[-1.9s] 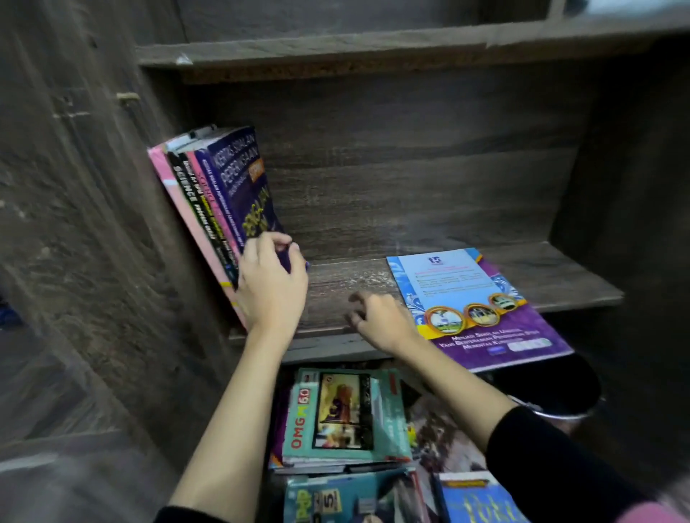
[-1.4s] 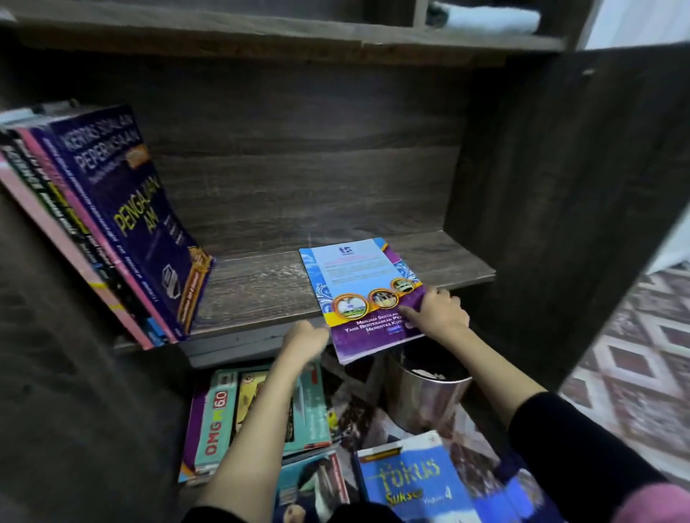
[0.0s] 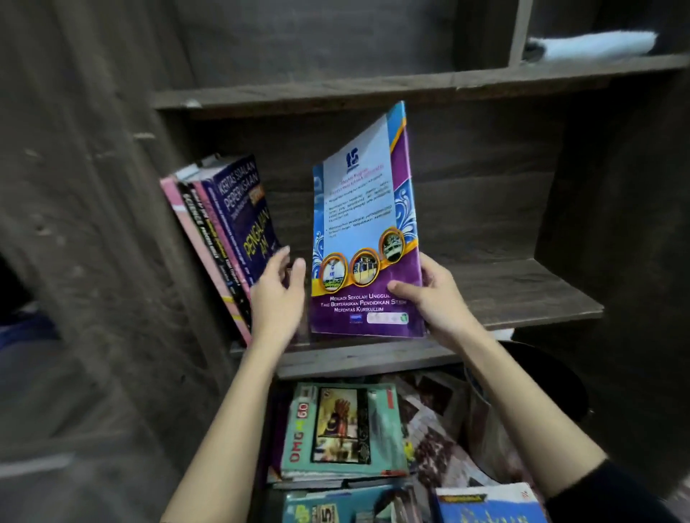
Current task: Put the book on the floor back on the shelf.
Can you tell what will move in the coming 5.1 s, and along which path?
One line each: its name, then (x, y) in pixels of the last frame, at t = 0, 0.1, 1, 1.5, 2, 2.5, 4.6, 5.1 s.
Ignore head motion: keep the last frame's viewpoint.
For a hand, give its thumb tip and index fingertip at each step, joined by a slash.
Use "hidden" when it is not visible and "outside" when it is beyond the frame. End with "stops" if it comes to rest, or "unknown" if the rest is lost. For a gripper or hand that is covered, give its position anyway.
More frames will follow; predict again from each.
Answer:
purple and blue school notebook: (363, 232) (340, 226) (257, 247) (263, 249) (269, 251) (269, 250) (289, 336) (289, 336)
green OMG Bahasa Melayu workbook: (343, 429) (343, 429) (343, 429) (343, 429) (343, 429) (343, 429) (346, 442) (347, 443)
left hand: (298, 259)/(288, 245) (281, 226)/(268, 209) (246, 248)/(212, 202) (250, 250)/(232, 238) (251, 243)/(230, 247) (252, 258)/(239, 256) (324, 467)/(323, 489) unknown
right hand: (389, 288)/(387, 260) (363, 290)/(359, 252) (261, 352)/(258, 278) (280, 353)/(281, 299) (285, 345)/(283, 296) (289, 341)/(287, 304) (338, 420)/(360, 393) (337, 420)/(361, 394)

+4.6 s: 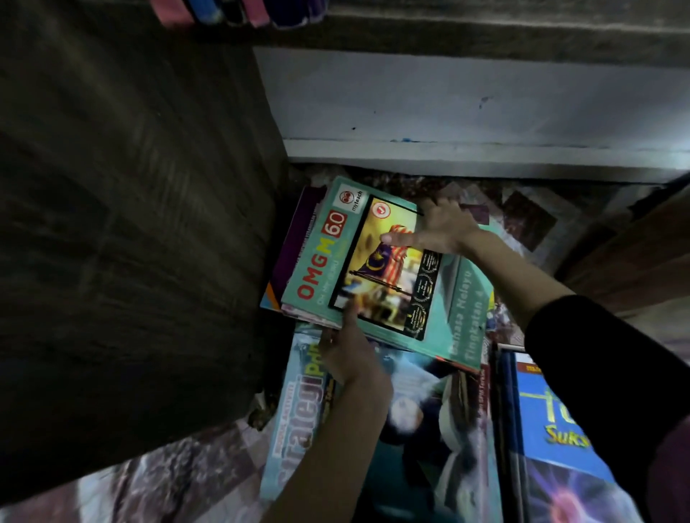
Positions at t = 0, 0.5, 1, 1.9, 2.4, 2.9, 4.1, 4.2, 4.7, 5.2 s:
purple and blue school notebook: hidden hidden hidden (286, 303) (287, 289) (333, 243) hidden hidden hidden hidden
purple and blue school notebook: (293, 246) (293, 246) (293, 246) (297, 232) (311, 224) (386, 209) hidden hidden hidden outside
green OMG Bahasa Melayu workbook: (388, 270) (387, 269) (389, 267) (398, 265) (412, 266) (471, 284) outside outside hidden outside
right hand: (382, 239)/(419, 202) (382, 239)/(421, 204) (383, 239)/(423, 205) (392, 227)/(430, 220) (403, 227)/(430, 218) (474, 240)/(490, 235) unknown

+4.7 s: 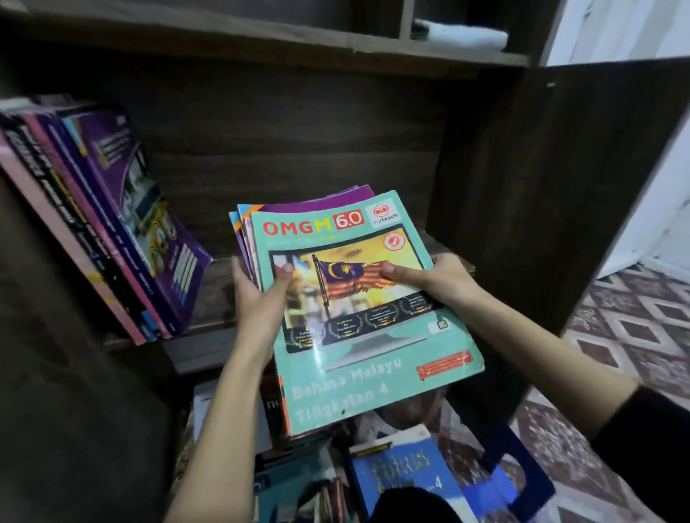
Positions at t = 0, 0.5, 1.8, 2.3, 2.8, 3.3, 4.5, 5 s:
purple and blue school notebook: (237, 232) (230, 249) (238, 270) (361, 225) (366, 284) (344, 274) (335, 283) (294, 236)
purple and blue school notebook: (313, 202) (279, 233) (245, 270) (268, 274) (290, 279) (285, 261) (354, 273) (354, 273)
green OMG Bahasa Melayu workbook: (358, 302) (317, 304) (313, 289) hidden hidden hidden hidden hidden
left hand: (291, 264)/(242, 248) (269, 272)/(240, 278) (287, 297)/(296, 310) (312, 270)/(354, 270) (340, 289)/(345, 289) (325, 304)/(329, 301) (285, 309)/(292, 305) (218, 304)/(211, 290)
right hand: (386, 271)/(396, 274) (334, 282)/(347, 287) (329, 344)/(326, 307) (394, 249)/(411, 237) (382, 307)/(393, 306) (358, 298)/(374, 311) (375, 285)/(372, 289) (331, 272)/(320, 235)

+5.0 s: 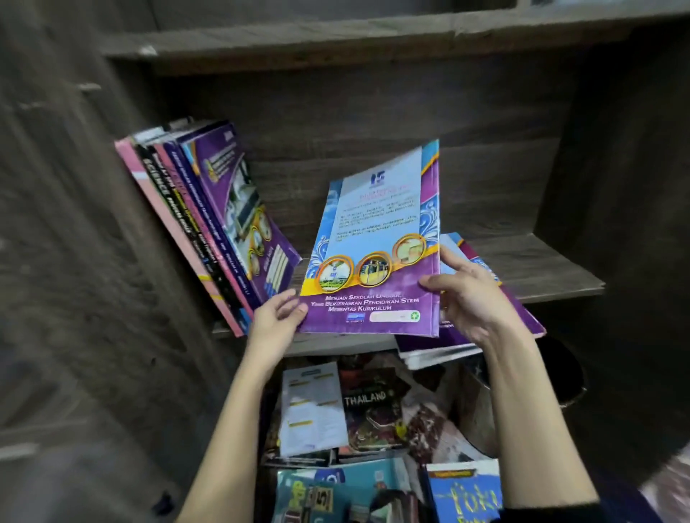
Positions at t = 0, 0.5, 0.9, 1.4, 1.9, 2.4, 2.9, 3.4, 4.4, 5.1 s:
purple and blue school notebook: (377, 246) (268, 210) (244, 218) (247, 226) (251, 223) stops
purple and blue school notebook: (491, 297) (491, 297) (491, 297) (491, 297) (491, 297) (491, 297) (491, 297) (441, 285) (396, 230) (270, 200)
left hand: (303, 308)/(297, 293) (282, 162)/(197, 85) (239, 215)/(190, 133) (228, 227)/(193, 137) (232, 215)/(192, 136) (231, 214)/(190, 137) (343, 259)/(340, 249) (411, 313)/(385, 325) (325, 281)/(326, 265) (290, 154)/(195, 43)
right hand: (415, 287)/(405, 245) (299, 291)/(302, 243) (261, 310)/(259, 263) (262, 332)/(266, 281) (265, 318)/(270, 278) (272, 319)/(274, 286) (430, 265)/(438, 255) (481, 311)/(516, 311) (445, 274)/(445, 241) (295, 282)/(291, 237)

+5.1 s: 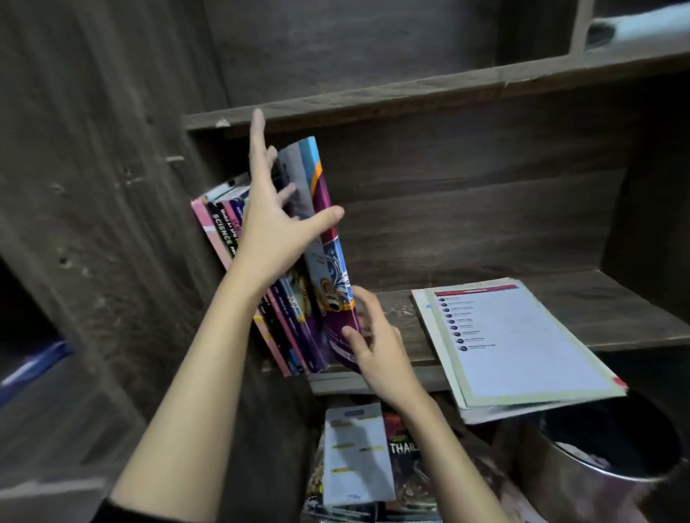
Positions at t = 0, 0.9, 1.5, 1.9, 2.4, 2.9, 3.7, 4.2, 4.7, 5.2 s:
purple and blue school notebook: (326, 253) (299, 266) (303, 268) (305, 267) (278, 192) stops
thin white Science booklet: (512, 340) (512, 340) (512, 340) (512, 340) (512, 340) (496, 342) (468, 350) (433, 284) (324, 254) (303, 268)
left hand: (344, 208)/(263, 118) (280, 257)/(250, 190) (280, 254)/(249, 195) (283, 253)/(252, 198) (437, 330)/(424, 323) (461, 375)/(445, 388) (418, 365)/(422, 363) (373, 324)/(369, 306) (328, 224)/(280, 195) (291, 265)/(262, 229)
right hand: (344, 327)/(342, 283) (320, 370)/(315, 330) (322, 357)/(323, 329) (351, 347)/(348, 327) (527, 341)/(558, 333) (522, 369)/(570, 344) (504, 366)/(529, 363) (481, 325)/(481, 295) (367, 325)/(354, 281) (309, 345)/(306, 307)

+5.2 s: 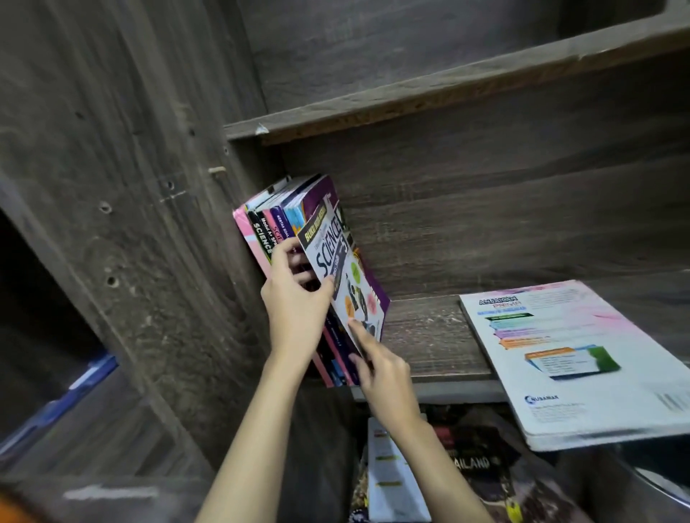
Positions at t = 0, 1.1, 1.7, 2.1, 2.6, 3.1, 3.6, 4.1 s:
white and pink workbook: (566, 356) (566, 356) (566, 356) (566, 356) (567, 357) (566, 360) (557, 381) (547, 393)
left hand: (333, 273)/(303, 236) (336, 278)/(318, 267) (372, 324)/(352, 304) (467, 377)/(461, 367) (535, 408)/(512, 404) (526, 412)/(506, 400) (477, 373)/(484, 386) (473, 399)/(480, 396)
right hand: (352, 356)/(349, 316) (361, 341)/(357, 315) (431, 352)/(426, 337) (588, 375)/(596, 359) (657, 396)/outside (652, 399)/outside (634, 381)/(640, 402) (629, 433)/(598, 388)

